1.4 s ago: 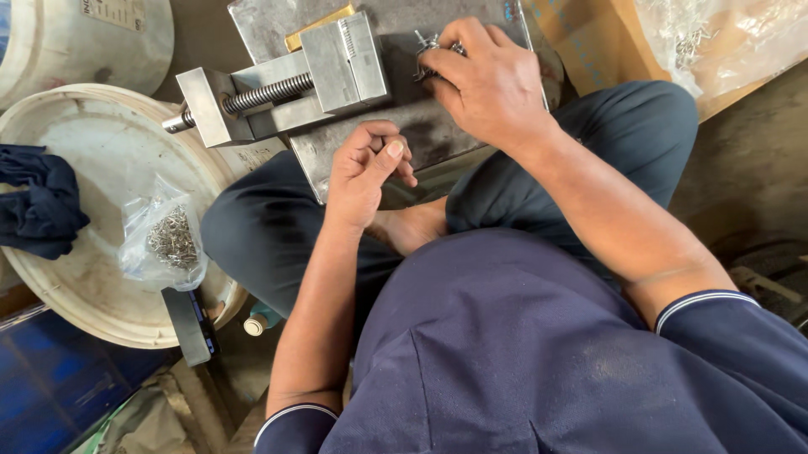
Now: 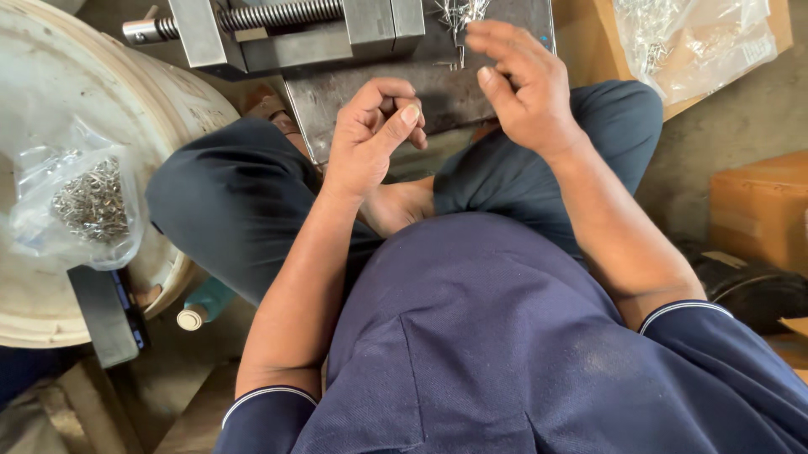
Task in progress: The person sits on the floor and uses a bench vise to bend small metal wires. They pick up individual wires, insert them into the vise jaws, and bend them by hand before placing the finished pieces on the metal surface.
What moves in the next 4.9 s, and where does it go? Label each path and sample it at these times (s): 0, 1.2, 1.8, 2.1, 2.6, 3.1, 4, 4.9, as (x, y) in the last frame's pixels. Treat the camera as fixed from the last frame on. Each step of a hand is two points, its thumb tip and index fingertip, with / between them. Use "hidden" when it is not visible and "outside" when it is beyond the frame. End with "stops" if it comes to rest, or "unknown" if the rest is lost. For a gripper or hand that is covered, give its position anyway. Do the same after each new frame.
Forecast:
small metal wire pin: hidden (473, 74) (428, 97) (426, 98) (409, 40) (405, 30) (406, 26) (399, 34)
left hand: (410, 111)/(414, 98) (419, 114)/(421, 99) (425, 112)/(431, 97) (426, 116)/(426, 122) (409, 110)/(411, 85) (417, 113)/(419, 91) stops
right hand: (482, 71)/(473, 42) (472, 81)/(478, 70) (442, 89)/(441, 90) (437, 94)/(436, 95) (430, 32)/(437, 34) (418, 19)/(425, 19) (425, 20)/(433, 23) (417, 27)/(420, 32)

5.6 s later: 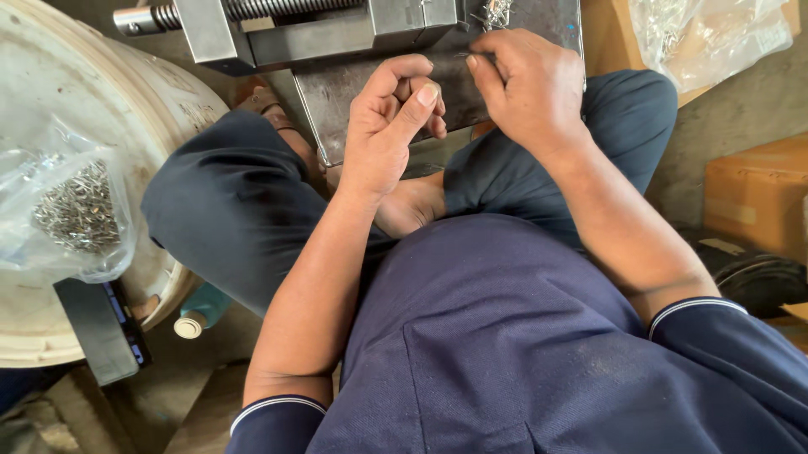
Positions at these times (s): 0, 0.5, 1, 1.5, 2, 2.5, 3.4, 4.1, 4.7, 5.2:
small metal wire pin: (465, 54) (465, 62) (464, 77) (465, 66) (462, 68) (475, 82) outside hidden hidden hidden
small metal wire pin: hidden hidden hidden hidden hidden hidden (482, 72) (482, 72) (470, 80) outside
left hand: (428, 92)/(431, 68) (429, 87)/(428, 62) (446, 91)/(450, 66) (450, 96)/(458, 64) (453, 96)/(461, 64) (461, 96)/(465, 90) (442, 68)/(443, 58) (435, 63)/(437, 48) (460, 85)/(458, 86) (444, 70)/(450, 70)
right hand: (478, 61)/(483, 51) (473, 64)/(483, 67) (476, 68)/(478, 57) (470, 70)/(467, 67) (466, 71)/(466, 67) (476, 77)/(470, 80) outside (503, 100)/(504, 80) (489, 66)/(483, 76) (482, 1)/outside

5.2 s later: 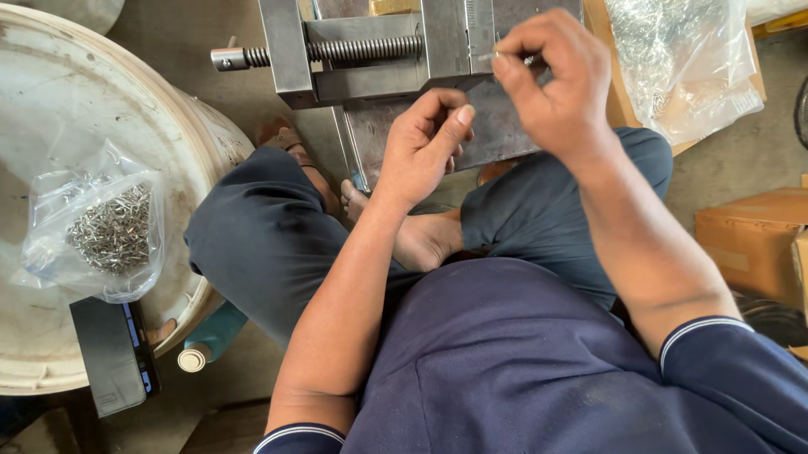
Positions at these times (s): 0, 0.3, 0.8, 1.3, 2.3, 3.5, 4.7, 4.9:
small metal wire pin: hidden hidden hidden hidden (493, 114) (485, 82) hidden hidden
left hand: (466, 113)/(469, 115) (470, 118)/(469, 116) (468, 115)/(467, 111) (471, 115)/(469, 109) (471, 117)/(471, 112) (465, 115)/(470, 116) (467, 116)/(470, 107) (480, 120)/(472, 93)
right hand: (502, 61)/(510, 58) (490, 49)/(493, 46) (513, 45)/(505, 29) (500, 80)/(501, 69) (502, 116)/(506, 112) (495, 77)/(504, 71) (492, 127)/(500, 127) (499, 120)/(499, 121)

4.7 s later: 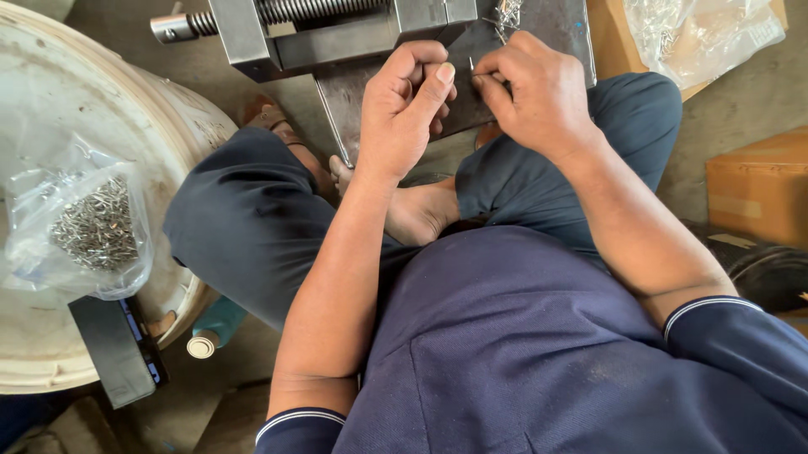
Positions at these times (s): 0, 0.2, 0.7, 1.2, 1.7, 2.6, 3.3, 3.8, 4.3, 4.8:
small metal wire pin: (471, 64) (474, 71) (466, 68) outside hidden hidden hidden hidden hidden hidden
small metal wire pin: hidden hidden hidden hidden hidden hidden (506, 58) (507, 68) (483, 81) (480, 76)
left hand: (447, 68)/(451, 56) (461, 71)/(451, 39) (457, 75)/(464, 92) (466, 83)/(459, 87) (465, 79)/(459, 80) (458, 79)/(455, 75) (458, 80)/(456, 73) (474, 81)/(465, 74) (494, 94)/(486, 55) (479, 85)/(477, 81)
right hand: (479, 79)/(488, 77) (486, 70)/(486, 70) (478, 69)/(486, 64) outside outside (526, 46)/(529, 42) (518, 58)/(522, 47) (518, 59)/(527, 62) (492, 73)/(494, 75) (486, 75)/(488, 73)

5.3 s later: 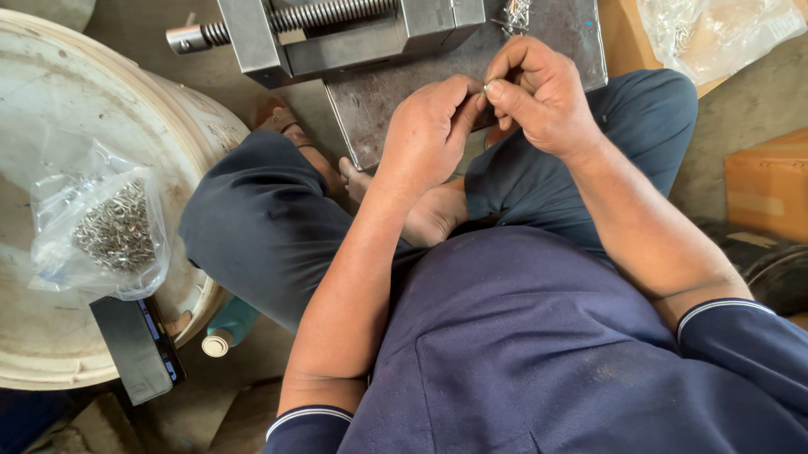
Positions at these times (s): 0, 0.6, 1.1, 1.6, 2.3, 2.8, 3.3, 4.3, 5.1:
small metal wire pin: (485, 90) (490, 72) outside hidden hidden hidden hidden hidden hidden
small metal wire pin: hidden hidden (461, 72) (461, 70) (476, 38) (456, 8) hidden hidden hidden
small metal wire pin: hidden hidden hidden hidden hidden hidden (515, 48) (484, 75) (466, 68)
left hand: (482, 98)/(479, 97) (479, 94)/(473, 95) (457, 81)/(464, 89) (456, 81)/(466, 88) (455, 76)/(464, 72) (473, 85)/(470, 74) (462, 83)/(460, 69) (476, 87)/(466, 60) (447, 67)/(457, 96)
right hand: (492, 87)/(494, 82) (500, 66)/(504, 59) outside (494, 7)/outside (488, 29)/(499, 30) (489, 10)/(481, 3) (535, 41)/(535, 34) (490, 75)/(497, 75) (475, 65)/(480, 60)

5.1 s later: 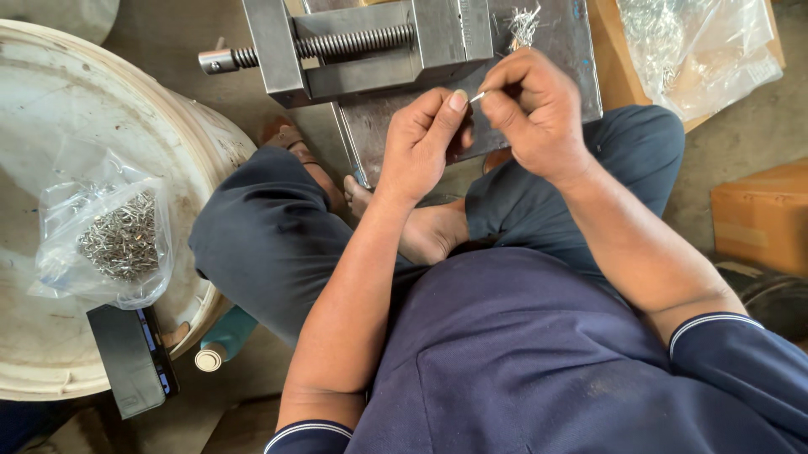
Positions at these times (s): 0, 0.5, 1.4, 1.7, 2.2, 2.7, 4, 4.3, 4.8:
small metal wire pin: (477, 97) (472, 45) (469, 42) hidden hidden hidden hidden hidden hidden
left hand: (460, 95)/(467, 122) (470, 102)/(471, 108) (475, 105)/(472, 110) (462, 103)/(462, 106) (465, 103)/(466, 104) (485, 118)/(487, 116) (480, 114)/(472, 100) (473, 113)/(472, 98) (479, 117)/(474, 101)
right hand: (486, 95)/(490, 91) (487, 41)/(493, 40) (487, 34)/(487, 34) (512, 70)/(516, 69) (497, 103)/(504, 97) (491, 99)/(496, 95) (520, 39)/(521, 33) (526, 80)/(525, 72) (506, 83)/(507, 77)

